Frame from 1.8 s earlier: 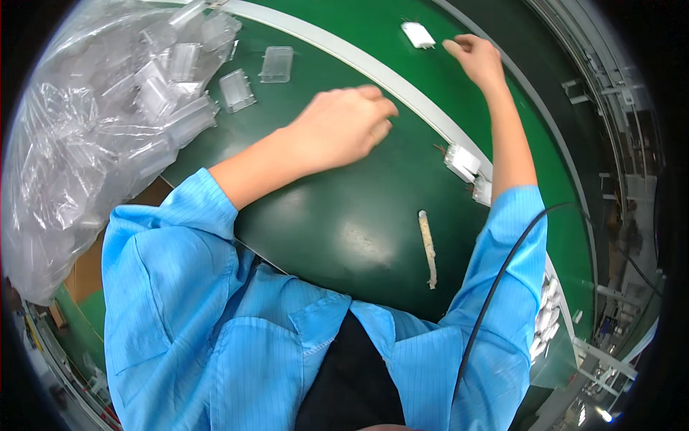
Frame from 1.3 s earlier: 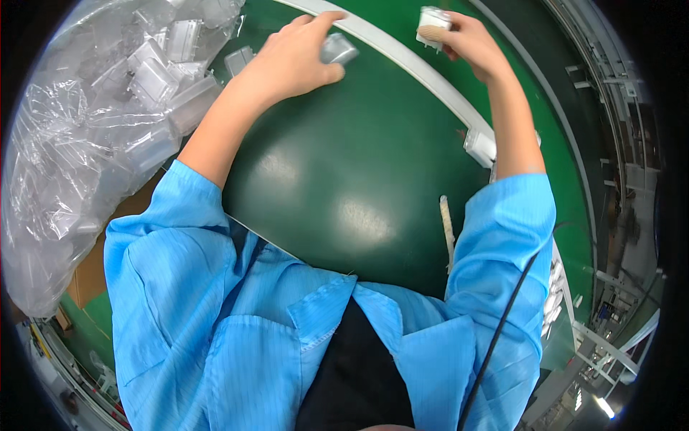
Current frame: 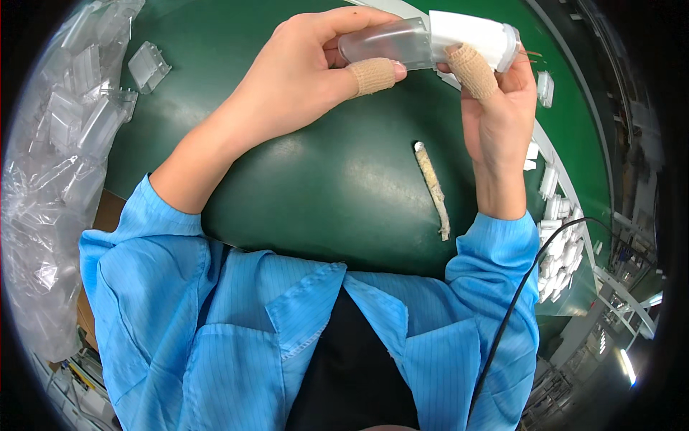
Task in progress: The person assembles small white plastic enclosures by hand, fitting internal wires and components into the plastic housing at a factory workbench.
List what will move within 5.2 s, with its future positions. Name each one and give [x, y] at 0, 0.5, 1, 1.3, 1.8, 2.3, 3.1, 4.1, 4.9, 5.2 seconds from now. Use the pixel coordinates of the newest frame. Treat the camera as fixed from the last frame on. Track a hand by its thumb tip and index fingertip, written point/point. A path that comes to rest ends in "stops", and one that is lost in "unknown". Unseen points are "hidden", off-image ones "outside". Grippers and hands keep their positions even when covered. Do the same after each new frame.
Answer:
clear plastic housing: [384, 45] [386, 60] [389, 48] [395, 58] [418, 53] [404, 69] [402, 43] [396, 55] [391, 65] [400, 75]
white wired component: [472, 42] [462, 41] [469, 47] [465, 58] [446, 49] [409, 64] [403, 43] [397, 55] [393, 65] [399, 73]
tape-wrapped stick tool: [434, 189] [434, 189] [434, 189] [434, 189] [434, 189] [434, 189] [434, 189] [436, 164] [515, 105] [528, 82]
left hand: [397, 78]/[404, 37] [397, 86]/[412, 51] [403, 70]/[412, 34] [401, 78]/[414, 39] [389, 72]/[421, 26] [397, 107]/[430, 10] [400, 94]/[418, 29] [403, 96]/[413, 28] [404, 105]/[410, 45] [405, 122]/[415, 49]
right hand: [472, 59]/[478, 27] [471, 54]/[467, 26] [461, 59]/[462, 29] [462, 61]/[458, 31] [473, 42]/[441, 36] [451, 46]/[389, 42] [408, 85]/[419, 58] [452, 175]/[451, 148] [489, 113]/[481, 104] [514, 84]/[498, 57]

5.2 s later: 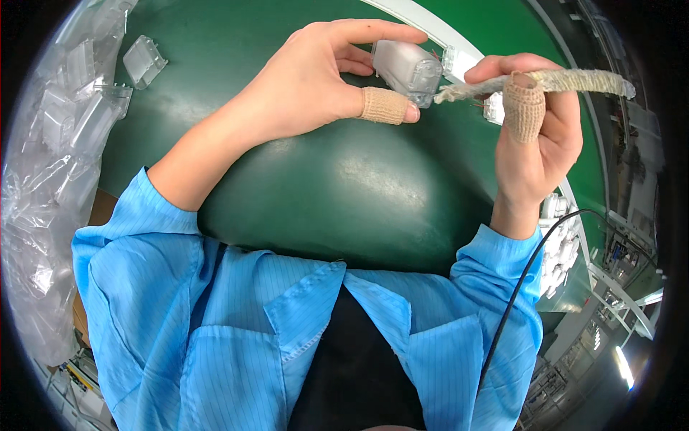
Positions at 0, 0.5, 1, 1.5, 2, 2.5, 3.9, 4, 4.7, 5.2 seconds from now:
clear plastic housing: [407, 71] [404, 72] [406, 77] [404, 60] [419, 77] [427, 86] [399, 89] [398, 88] [392, 95] [400, 91]
white wired component: [405, 69] [402, 70] [406, 77] [404, 58] [419, 73] [428, 84] [401, 88] [400, 87] [393, 94] [402, 92]
tape-wrapped stick tool: [536, 83] [509, 67] [529, 109] [516, 110] [430, 178] stops
left hand: [409, 118]/[420, 45] [408, 123]/[413, 48] [399, 125]/[418, 57] [397, 107]/[420, 26] [397, 118]/[432, 12] [388, 116]/[447, 20] [399, 112]/[401, 72] [397, 109]/[400, 70] [400, 114]/[403, 80] [403, 96]/[403, 77]
right hand: [522, 85]/[505, 57] [490, 73]/[476, 52] [462, 104]/[474, 80] [523, 114]/[496, 118] [420, 157]/[468, 39] [405, 136]/[452, 39] [442, 96]/[440, 77] [440, 98]/[438, 79] [432, 102]/[427, 78] [443, 76]/[419, 69]

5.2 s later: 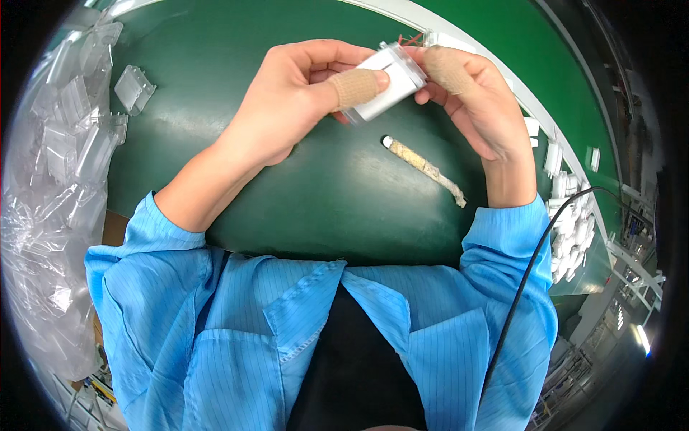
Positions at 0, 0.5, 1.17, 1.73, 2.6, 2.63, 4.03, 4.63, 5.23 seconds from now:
clear plastic housing: [381, 83] [380, 80] [381, 84] [383, 87] [381, 86] [381, 86] [366, 65] [369, 77] [355, 95]
white wired component: [383, 83] [382, 80] [382, 83] [384, 85] [382, 84] [382, 84] [369, 65] [370, 77] [356, 95]
left hand: [382, 87]/[384, 68] [381, 76]/[378, 65] [363, 51]/[394, 73] [377, 59]/[408, 79] [391, 98]/[391, 70] [391, 98]/[390, 70] [347, 27]/[379, 66] [348, 47]/[376, 77] [344, 48]/[379, 82]
right hand: [423, 61]/[399, 57] [412, 65]/[393, 59] [423, 80]/[417, 51] [419, 78]/[412, 50] [423, 90]/[410, 62] [423, 90]/[410, 62] [442, 71]/[432, 36] [420, 74]/[411, 57] [451, 112]/[434, 50]

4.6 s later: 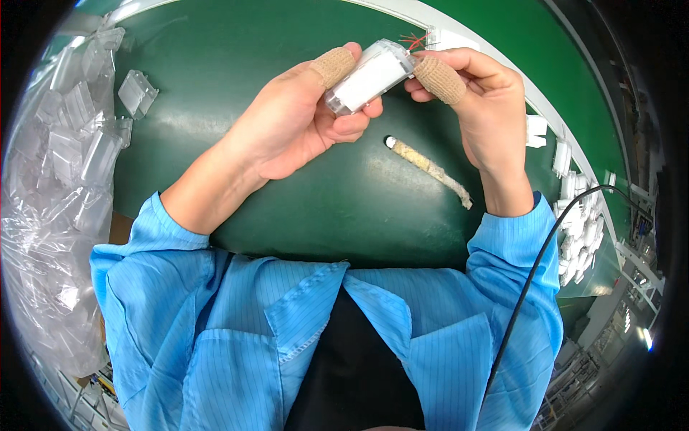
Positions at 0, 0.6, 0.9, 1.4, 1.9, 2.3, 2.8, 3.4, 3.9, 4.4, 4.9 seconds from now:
clear plastic housing: [369, 78] [357, 96] [357, 94] [387, 54] [376, 46] [354, 38] [395, 78] [407, 107] [399, 103] [400, 110] [405, 114]
white wired component: [370, 78] [358, 96] [358, 94] [388, 53] [378, 44] [354, 38] [395, 79] [407, 108] [400, 104] [400, 111] [405, 115]
left hand: [347, 47]/[377, 77] [343, 49]/[380, 82] [348, 50]/[365, 93] [329, 15]/[362, 31] [406, 102]/outside [383, 88]/outside [399, 115]/[412, 12] [392, 143]/[412, 57] [391, 111]/[413, 44] [378, 147]/[401, 43] [387, 149]/[407, 64]
right hand: [421, 73]/[412, 55] [453, 112]/[434, 48] [412, 174]/[379, 71] [447, 61]/[442, 40] [436, 69]/[441, 34] [407, 202]/[398, 171] [393, 144]/[411, 24] [392, 143]/[417, 52] [391, 180]/[414, 43] [388, 172]/[406, 52] [387, 174]/[410, 60]

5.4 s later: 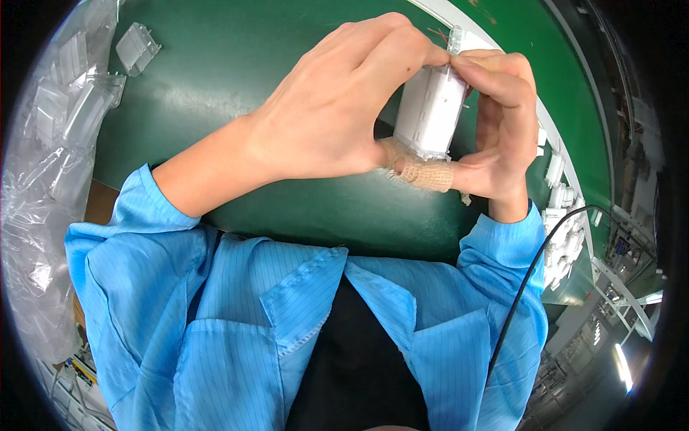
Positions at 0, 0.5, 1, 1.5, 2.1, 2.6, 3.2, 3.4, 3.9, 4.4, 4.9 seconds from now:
clear plastic housing: [431, 110] [419, 98] [433, 66] [434, 68] [435, 77] [433, 66] [440, 54] [433, 60] [525, 26] [559, 42] [559, 42]
white wired component: [431, 111] [419, 99] [433, 66] [434, 68] [435, 77] [433, 69] [440, 54] [433, 60] [525, 26] [559, 42] [559, 42]
clear plastic housing: [138, 48] [138, 48] [138, 48] [138, 48] [138, 48] [138, 48] [138, 48] [138, 48] [138, 48] [153, 51] [170, 55]
left hand: [400, 126]/[442, 65] [392, 111]/[433, 50] [413, 124]/[466, 37] [399, 109]/[452, 24] [408, 79]/[467, 33] [404, 94]/[454, 25] [411, 98]/[445, 30] [413, 102]/[443, 41] [380, 58]/outside [128, 72]/[156, 21] [153, 70]/[191, 21]
right hand: [393, 165]/[453, 57] [396, 163]/[454, 49] [423, 125]/[461, 27] [426, 121]/[459, 21] [426, 121]/[467, 29] [424, 136]/[465, 23] [428, 101]/[457, 21] [424, 112]/[449, 29] [519, 36]/[536, 31] outside [456, 33]/outside

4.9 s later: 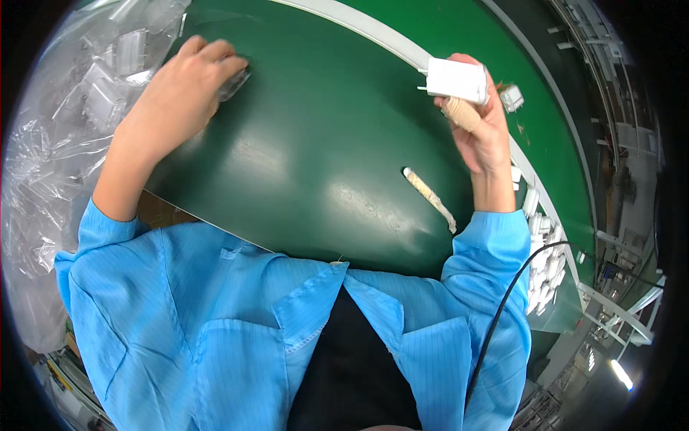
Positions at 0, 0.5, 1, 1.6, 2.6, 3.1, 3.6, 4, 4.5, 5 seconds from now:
clear plastic housing: [229, 82] [412, 83] [390, 85] [406, 97] [412, 98] [409, 92] [428, 85] [433, 103] [414, 90] [420, 103]
white wired component: [456, 81] [481, 114] [499, 99] [486, 108] [471, 100] [455, 96] [451, 92] [467, 101] [430, 87] [429, 105]
left hand: [210, 90]/[251, 56] [425, 120]/[432, 75] [394, 58]/[413, 67] [409, 113]/[417, 88] [413, 126]/[444, 98] [416, 103]/[420, 81] [415, 111]/[422, 77] [421, 131]/[434, 73] [429, 133]/[439, 69] [418, 139]/[427, 85]
right hand: [451, 100]/[452, 52] [433, 124]/[444, 71] [478, 101]/[479, 68] [457, 109]/[457, 71] [446, 95]/[455, 63] [450, 93]/[455, 65] [474, 86]/[457, 71] [463, 95]/[435, 71] [428, 98]/[424, 77] [407, 128]/[426, 77]

